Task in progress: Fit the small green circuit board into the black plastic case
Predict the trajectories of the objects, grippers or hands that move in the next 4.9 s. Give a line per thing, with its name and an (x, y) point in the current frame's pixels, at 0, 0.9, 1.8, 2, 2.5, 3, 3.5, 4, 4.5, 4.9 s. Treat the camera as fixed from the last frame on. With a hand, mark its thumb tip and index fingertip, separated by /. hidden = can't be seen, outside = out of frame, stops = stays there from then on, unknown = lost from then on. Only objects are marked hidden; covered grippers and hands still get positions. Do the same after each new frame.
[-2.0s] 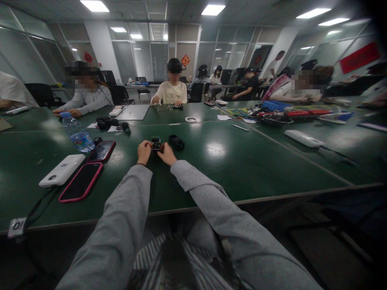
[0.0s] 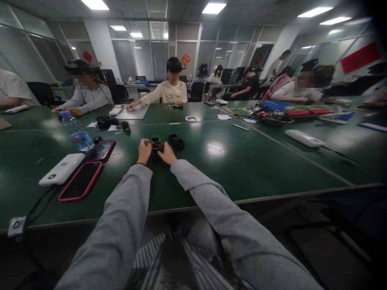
small green circuit board: (156, 143) (156, 143) (153, 141) (151, 139) (148, 137) (156, 139) stops

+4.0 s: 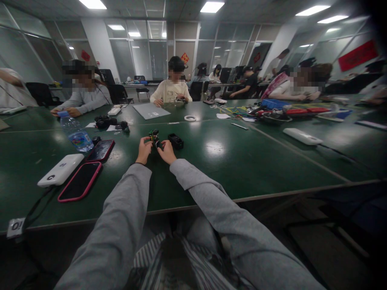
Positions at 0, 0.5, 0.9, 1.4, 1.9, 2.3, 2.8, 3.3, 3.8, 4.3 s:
left hand: (152, 146)/(150, 139) (150, 141)/(147, 138) (147, 142)/(145, 139) (146, 141)/(146, 140) (149, 141)/(149, 142) (150, 141)/(151, 142) (154, 141)/(154, 140) (159, 140)/(158, 138) (157, 140)/(154, 137) (155, 139)/(154, 138)
right hand: (159, 148)/(161, 144) (159, 149)/(162, 144) (159, 148)/(161, 143) (160, 147)/(161, 144) (159, 145)/(158, 146) (161, 144)/(159, 144) (164, 143)/(163, 144) (165, 143)/(164, 143) (162, 144)/(161, 143) (160, 148)/(158, 144)

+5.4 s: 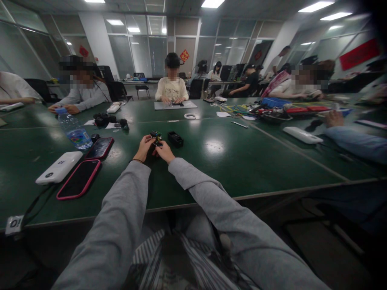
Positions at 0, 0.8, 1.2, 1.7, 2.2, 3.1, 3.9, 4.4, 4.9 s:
right hand: (156, 148)/(156, 142) (159, 146)/(158, 142) (157, 145)/(159, 142) (157, 145)/(159, 143) (159, 146)/(160, 143) (164, 142)/(163, 138) (166, 140)/(165, 134) (177, 135)/(180, 130) (174, 142)/(178, 135)

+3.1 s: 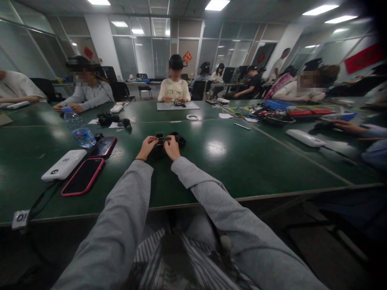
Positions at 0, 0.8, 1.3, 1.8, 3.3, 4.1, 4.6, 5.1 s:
black plastic case: (179, 139) (179, 139) (177, 137) (177, 138) (170, 139) (173, 134) (166, 135) (165, 135)
left hand: (158, 141)/(156, 139) (155, 140)/(153, 138) (160, 143)/(154, 133) (158, 145)/(152, 135) (154, 145)/(153, 138) (161, 148)/(158, 140) (162, 145)/(159, 140) (161, 143)/(159, 139)
right hand: (167, 142)/(166, 138) (169, 140)/(168, 134) (180, 135)/(182, 131) (176, 142)/(181, 135) (169, 144)/(175, 137) (172, 135)/(176, 135) (166, 140)/(170, 137) (166, 138)/(169, 135)

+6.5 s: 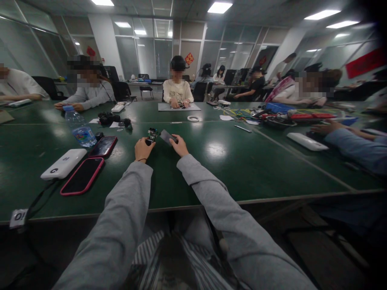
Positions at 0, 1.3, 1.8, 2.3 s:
black plastic case: (168, 138) (175, 140) (282, 168) (305, 168)
right hand: (170, 140)/(171, 136) (172, 143)/(178, 135) (281, 161)/(287, 159) (236, 150)/(247, 135)

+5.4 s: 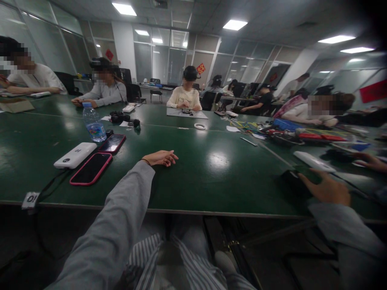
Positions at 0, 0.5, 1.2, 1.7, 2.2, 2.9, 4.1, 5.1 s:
small green circuit board: hidden hidden hidden (164, 152) (170, 147) stops
black plastic case: (296, 184) (261, 170) (217, 152) (165, 155) (171, 149) (170, 153) (173, 151) (172, 151)
left hand: (174, 151)/(177, 159) (174, 151)/(177, 159) (167, 144)/(169, 146) (159, 137)/(163, 141) (162, 141)/(162, 146) (160, 144)/(152, 148) (164, 147)/(157, 149) (163, 148)/(157, 149)

